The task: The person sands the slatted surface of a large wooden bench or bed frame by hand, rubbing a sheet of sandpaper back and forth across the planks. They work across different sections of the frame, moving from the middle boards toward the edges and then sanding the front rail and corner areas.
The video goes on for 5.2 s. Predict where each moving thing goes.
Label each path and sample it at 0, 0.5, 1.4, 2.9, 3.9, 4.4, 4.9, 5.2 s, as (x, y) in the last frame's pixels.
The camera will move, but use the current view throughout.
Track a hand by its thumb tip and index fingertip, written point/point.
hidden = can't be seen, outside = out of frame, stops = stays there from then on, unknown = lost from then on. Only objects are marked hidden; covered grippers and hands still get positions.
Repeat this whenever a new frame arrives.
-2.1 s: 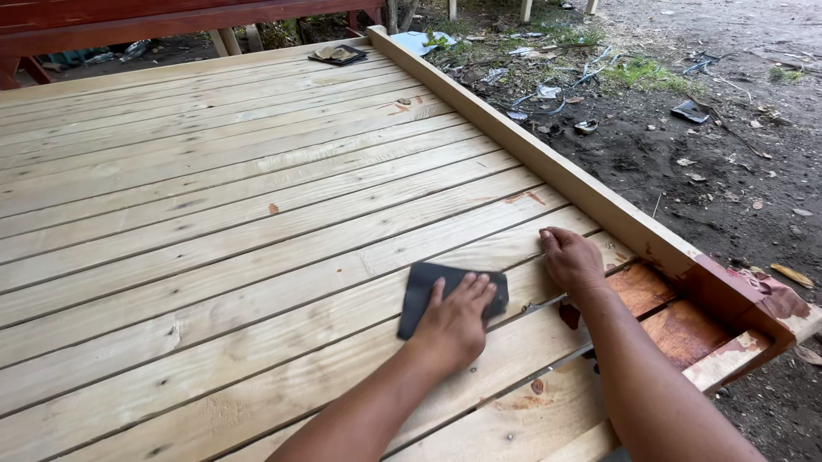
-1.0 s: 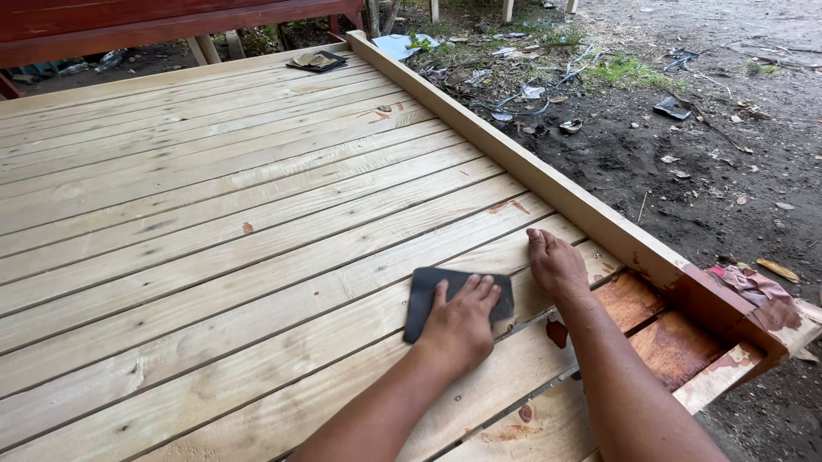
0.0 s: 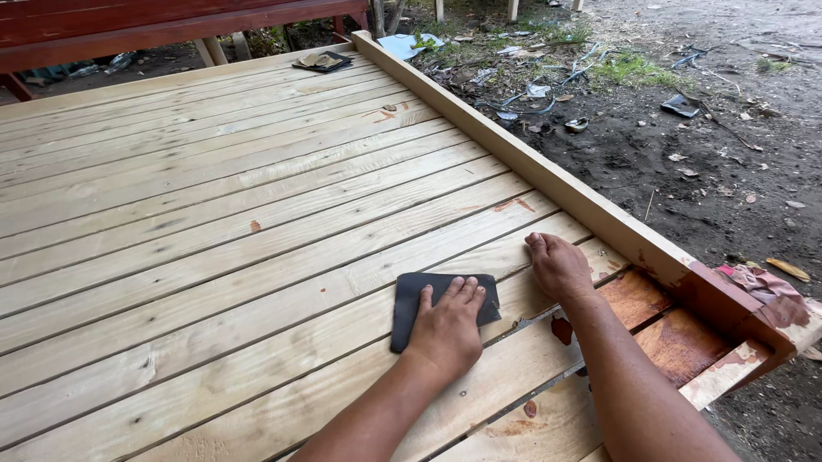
dark gray sandpaper sheet: (442, 308) (447, 303) (464, 267) (300, 304) (51, 440) outside outside outside
left hand: (465, 319)/(477, 284) (474, 312)/(483, 276) (491, 275)/(498, 240) (340, 299)/(341, 265) (100, 417)/(89, 347) outside outside outside
right hand: (528, 226)/(524, 232) (521, 227)/(519, 236) (508, 230)/(497, 224) (442, 272)/(447, 232) (232, 343)/(247, 293) (95, 387)/(126, 330) outside/(28, 368) outside/(18, 370)

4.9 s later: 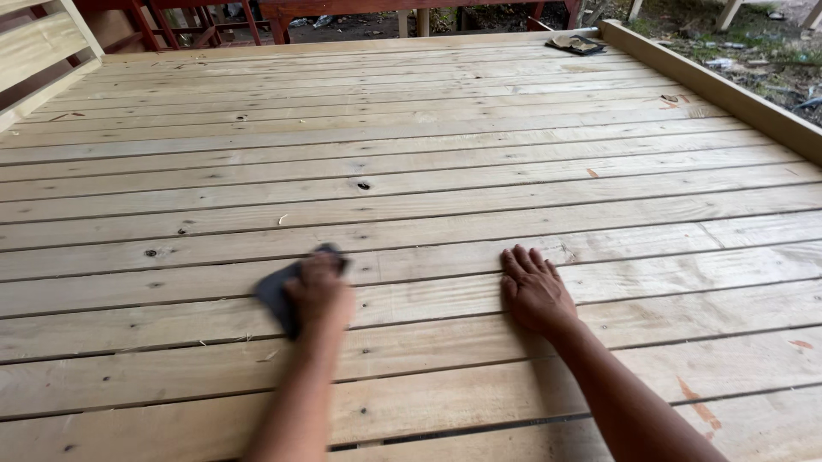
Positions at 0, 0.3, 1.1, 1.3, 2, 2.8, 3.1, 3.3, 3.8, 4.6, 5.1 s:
dark gray sandpaper sheet: (302, 286) (404, 272) (314, 280) (388, 289) (399, 253) (357, 331) (334, 287) (331, 339) (415, 308) (255, 328) (334, 310)
left hand: (344, 268)/(328, 228) (434, 262)/(442, 230) (354, 267)/(346, 233) (421, 290)/(418, 255) (429, 252)/(428, 224) (380, 332)/(391, 292) (361, 287)/(361, 252) (361, 342)/(368, 301) (434, 314)/(440, 278) (286, 308)/(284, 264) (361, 310)/(367, 274)
right hand: (497, 268)/(499, 237) (489, 266)/(490, 236) (489, 267)/(492, 238) (491, 269)/(493, 240) (493, 271)/(495, 242) (470, 274)/(478, 243) (469, 275)/(479, 243) (468, 274)/(478, 243) (474, 269)/(477, 241) (464, 271)/(466, 243) (442, 277)/(444, 249)

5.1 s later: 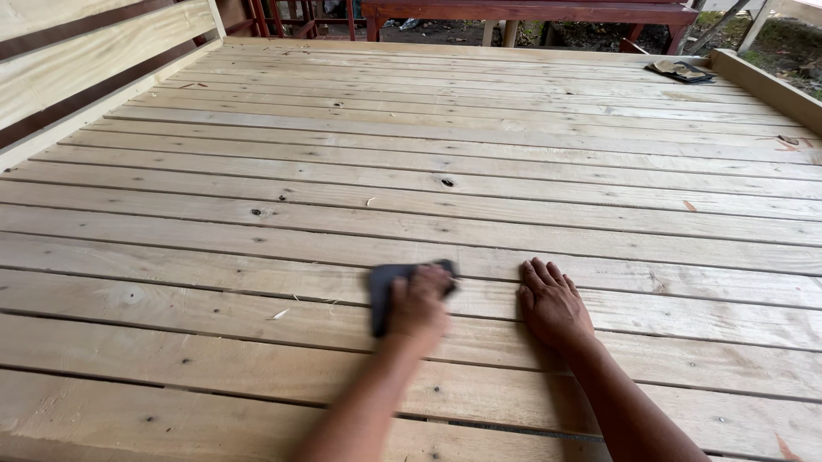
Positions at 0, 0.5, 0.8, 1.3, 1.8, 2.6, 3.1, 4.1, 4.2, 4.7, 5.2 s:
dark gray sandpaper sheet: (410, 294) (366, 292) (379, 317) (391, 305) (326, 270) (393, 249) (476, 255) (277, 264) (274, 267) (262, 272) (269, 267)
left hand: (436, 299)/(445, 266) (401, 295)/(399, 262) (412, 323)/(416, 286) (426, 310)/(428, 277) (361, 255)/(360, 237) (397, 261)/(430, 269) (494, 270)/(517, 275) (313, 266)/(326, 254) (299, 282)/(321, 269) (274, 299)/(308, 293) (282, 294)/(304, 292)

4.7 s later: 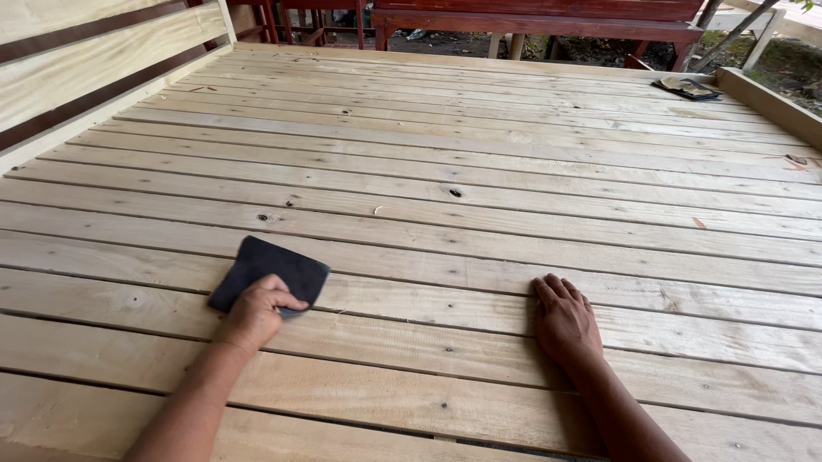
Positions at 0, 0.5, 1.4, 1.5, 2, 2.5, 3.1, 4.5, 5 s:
dark gray sandpaper sheet: (270, 278) (276, 274) (334, 281) (398, 289) (282, 274) (271, 272) (405, 289) (439, 295) (319, 291)
left hand: (281, 306)/(314, 301) (288, 301)/(311, 300) (351, 306)/(366, 311) (409, 311)/(427, 323) (296, 298)/(319, 301) (285, 298)/(303, 298) (416, 316)/(430, 325) (448, 319)/(466, 328) (360, 305)/(368, 290)

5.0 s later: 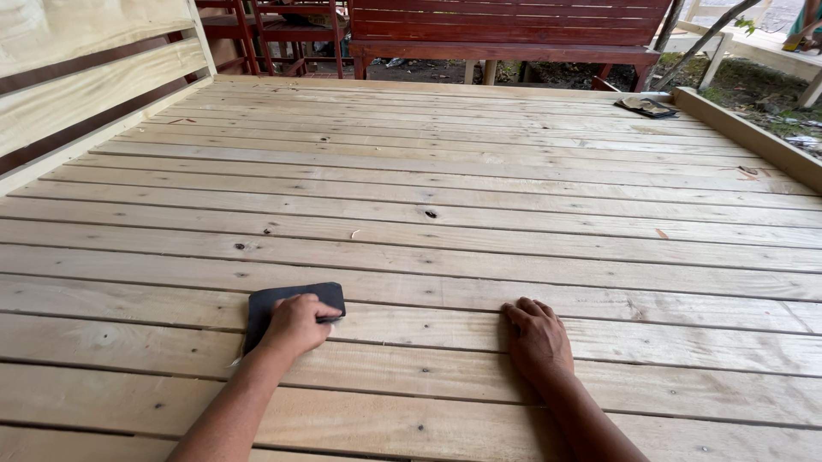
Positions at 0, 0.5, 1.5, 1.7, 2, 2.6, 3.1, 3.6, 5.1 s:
dark gray sandpaper sheet: (293, 317) (478, 324) (467, 298) (511, 343) (533, 296) (579, 312) (602, 312) (607, 309) (562, 293)
left hand: (335, 329)/(343, 314) (513, 332)/(522, 309) (512, 309)/(506, 282) (545, 360)/(541, 325) (577, 310)/(564, 277) (625, 344)/(617, 306) (649, 330)/(639, 296) (652, 325)/(636, 289) (604, 302)/(594, 279)
right hand: (513, 315)/(508, 302) (544, 320)/(537, 296) (606, 330)/(606, 313) (621, 327)/(623, 314) (627, 328)/(625, 315) (667, 328)/(651, 320) (686, 328)/(668, 318) (691, 329)/(669, 320) (684, 325)/(657, 321)

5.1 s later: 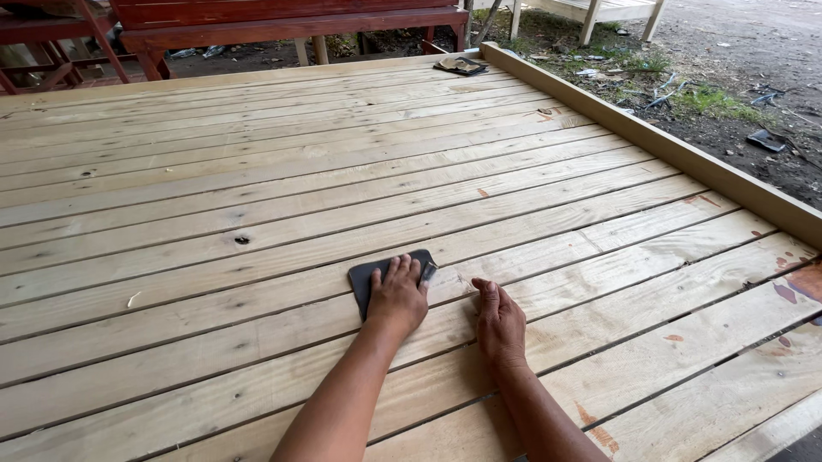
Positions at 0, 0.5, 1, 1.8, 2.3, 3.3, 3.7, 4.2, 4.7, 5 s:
dark gray sandpaper sheet: (389, 282) (403, 280) (447, 288) (491, 340) (489, 358) (378, 351) (339, 307) (297, 310) (283, 307) (257, 346)
left hand: (426, 280)/(416, 257) (440, 277)/(431, 251) (486, 295)/(479, 265) (527, 357)/(531, 327) (525, 381)/(530, 345) (417, 367)/(418, 324) (383, 310)/(377, 277) (339, 304)/(334, 273) (326, 296)/(322, 268) (302, 341)/(301, 305)
right hand: (491, 282)/(476, 282) (491, 283)/(476, 282) (539, 283)/(530, 281) (594, 284)/(575, 279) (594, 282)/(574, 278) (454, 321)/(457, 284) (407, 337)/(406, 301) (407, 329)/(412, 293) (407, 327)/(410, 291) (402, 325)/(406, 289)

